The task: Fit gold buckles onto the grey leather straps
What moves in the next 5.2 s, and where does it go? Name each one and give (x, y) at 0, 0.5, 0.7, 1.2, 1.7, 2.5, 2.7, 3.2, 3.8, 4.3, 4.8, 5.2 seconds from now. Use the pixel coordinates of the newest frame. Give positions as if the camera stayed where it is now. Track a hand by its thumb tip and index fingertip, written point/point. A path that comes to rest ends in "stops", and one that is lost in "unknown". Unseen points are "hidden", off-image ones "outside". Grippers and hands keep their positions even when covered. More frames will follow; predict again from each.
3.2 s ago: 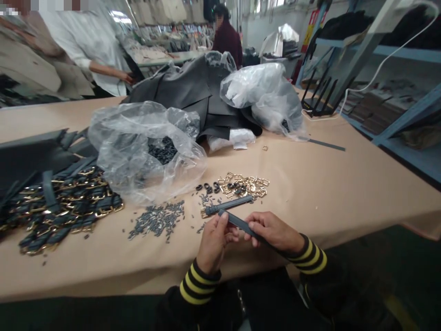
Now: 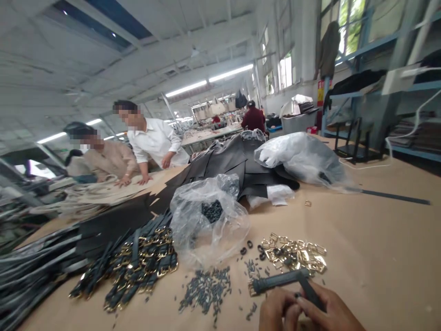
grey leather strap: (311, 294) (313, 321) (301, 307) outside (308, 327) (304, 291) (306, 278) (305, 276) (307, 273) (313, 305) (306, 301) (303, 304)
gold buckle: hidden hidden hidden hidden hidden hidden hidden hidden (293, 263) (300, 292) hidden hidden
small dark keeper loop: hidden hidden (286, 319) outside (305, 326) hidden hidden hidden hidden hidden hidden hidden
left hand: (300, 308)/(300, 311) outside/(304, 329) (294, 319)/(291, 315) outside/(306, 326) (304, 322)/(298, 312) (283, 279)/(285, 285) (281, 260)/(284, 266) (279, 254)/(280, 255) (295, 266)/(296, 268) (301, 287)/(300, 290) (319, 309)/(314, 308) (301, 298)/(305, 304)
right hand: (297, 298)/(289, 296) outside (303, 313)/(305, 326) outside (309, 326)/outside (311, 303)/(316, 316) (312, 287)/(316, 298) (311, 286)/(315, 295) (311, 283)/(314, 295) (324, 317)/(317, 324) (314, 310)/(320, 310) (312, 312)/(311, 315)

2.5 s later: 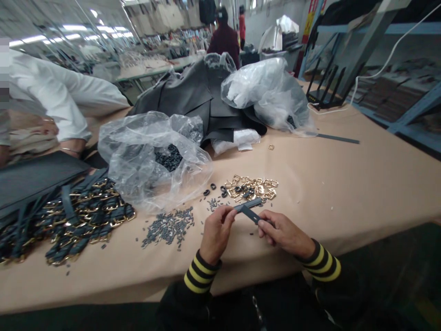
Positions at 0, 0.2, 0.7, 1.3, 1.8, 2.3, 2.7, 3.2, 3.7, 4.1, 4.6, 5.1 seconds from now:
grey leather strap: (253, 216) (256, 207) (256, 205) (258, 203) (258, 224) (253, 223) (251, 225) (247, 227) (245, 226) (250, 235) (255, 246) (244, 230)
gold buckle: hidden hidden hidden (247, 197) (249, 218) hidden hidden hidden (255, 231) (253, 234) (250, 238) hidden
left hand: (236, 211)/(238, 214) (237, 197)/(239, 201) (237, 192)/(237, 193) (248, 199)/(249, 201) (250, 214)/(249, 216) (262, 226)/(258, 226) (250, 222)/(252, 225) (255, 229)/(251, 228) (255, 228)/(252, 226) (251, 237)/(255, 236) (252, 242)/(246, 243) (245, 231)/(244, 234)
right hand: (257, 223)/(260, 230) (260, 212)/(262, 219) (259, 211)/(261, 217) (260, 210)/(260, 217) (265, 231)/(259, 235) (258, 227)/(263, 226) (257, 229)/(255, 231) (257, 230)/(258, 231) (255, 232)/(263, 229) (257, 235)/(264, 232) (256, 245)/(257, 242) (248, 234)/(251, 235)

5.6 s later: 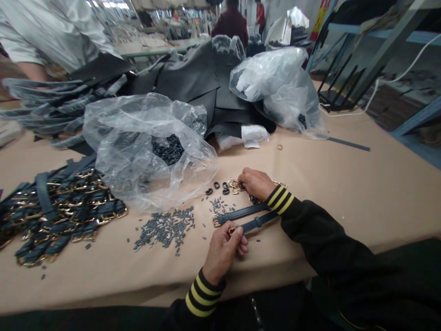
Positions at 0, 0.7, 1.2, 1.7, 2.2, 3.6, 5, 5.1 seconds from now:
grey leather strap: (254, 223) (258, 223) (264, 228) (270, 225) (271, 225) (269, 254) (252, 228) (252, 228)
grey leather strap: (348, 143) (348, 143) (348, 143) (348, 143) (348, 143) (348, 143) (329, 152) (326, 159)
gold buckle: hidden hidden (245, 243) (250, 245) hidden (256, 253) (228, 220) (228, 220)
small dark keeper loop: hidden (258, 225) (263, 234) (265, 240) (266, 243) (272, 256) (239, 221) (239, 221)
left hand: (244, 227)/(243, 235) (251, 233)/(251, 238) (260, 239)/(257, 247) (261, 244)/(263, 250) (263, 245)/(268, 249) (271, 256)/(269, 263) (231, 219)/(230, 210) (234, 218)/(230, 210)
right hand: (244, 181)/(240, 184) (260, 228)/(261, 226) (269, 239)/(262, 233) (273, 249)/(269, 240) (271, 251)/(265, 246) (278, 263)/(288, 274) (329, 151)/(330, 150) (326, 162)/(327, 163)

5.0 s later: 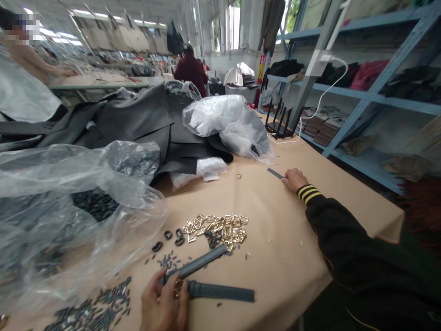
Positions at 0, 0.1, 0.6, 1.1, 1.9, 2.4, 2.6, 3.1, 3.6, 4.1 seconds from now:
grey leather strap: (283, 177) (281, 186) outside hidden hidden hidden hidden hidden outside (217, 304)
left hand: (184, 288)/(183, 275) (186, 288)/(182, 275) (200, 313)/(204, 316) outside/(199, 325) outside/(197, 328) outside outside (187, 325)/(192, 326) (184, 298)/(189, 304) (183, 246)/(184, 251)
right hand: (281, 177)/(283, 176) (280, 189)/(281, 190) outside/(239, 330) outside outside outside outside outside (213, 299)/(218, 309) (220, 270)/(221, 271)

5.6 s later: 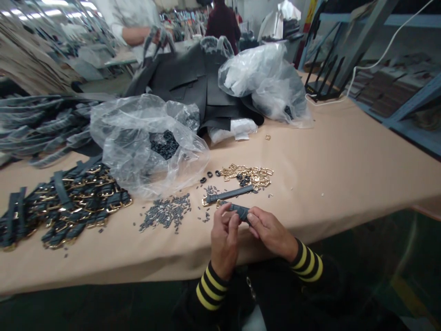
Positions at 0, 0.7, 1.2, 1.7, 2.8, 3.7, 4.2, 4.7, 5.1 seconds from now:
grey leather strap: (241, 215) (248, 200) (251, 191) (259, 189) (252, 211) (246, 212) (243, 213) stops
gold buckle: hidden hidden hidden (244, 187) (248, 206) (254, 212) hidden hidden hidden
left hand: (238, 216)/(237, 209) (232, 190)/(236, 200) (230, 176)/(225, 179) (246, 188)/(242, 196) (249, 208)/(250, 203) (255, 213)/(249, 214) (246, 215)/(250, 213) (250, 218)/(250, 215) (247, 216)/(250, 214)
right hand: (246, 214)/(248, 226) (252, 203)/(253, 213) (255, 194)/(256, 203) (252, 194)/(248, 194) (254, 212)/(254, 216) (255, 217)/(256, 211) (252, 219)/(248, 221) (253, 216)/(252, 219) (252, 217)/(252, 215)

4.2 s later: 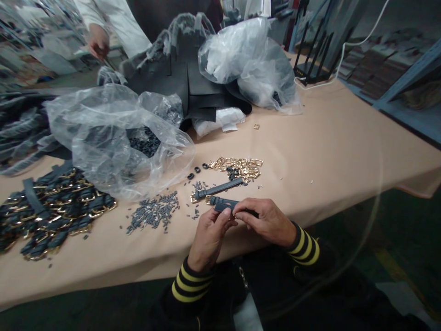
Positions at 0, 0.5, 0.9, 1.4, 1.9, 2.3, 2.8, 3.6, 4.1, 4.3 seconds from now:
grey leather strap: (229, 210) (229, 210) (232, 211) (238, 225) (243, 226) (240, 221) (236, 221) (235, 196) (234, 189) (234, 191)
gold buckle: hidden hidden hidden (238, 216) (237, 224) (227, 219) (225, 218) hidden hidden hidden
left hand: (231, 211)/(236, 209) (237, 214)/(237, 210) (234, 212)/(237, 209) (237, 219)/(237, 214) (239, 231)/(236, 230) (231, 222)/(226, 227) (231, 220)/(229, 220) (222, 203)/(223, 211) (221, 204)/(222, 209) (223, 207)/(224, 214)
right hand: (237, 215)/(233, 217) (239, 211)/(238, 214) (239, 212)/(238, 210) (239, 221)/(242, 215) (239, 228)/(240, 219) (241, 228)/(240, 222) (240, 226)/(242, 223) (233, 171)/(234, 174) (230, 202)/(231, 206) (232, 206)/(232, 210)

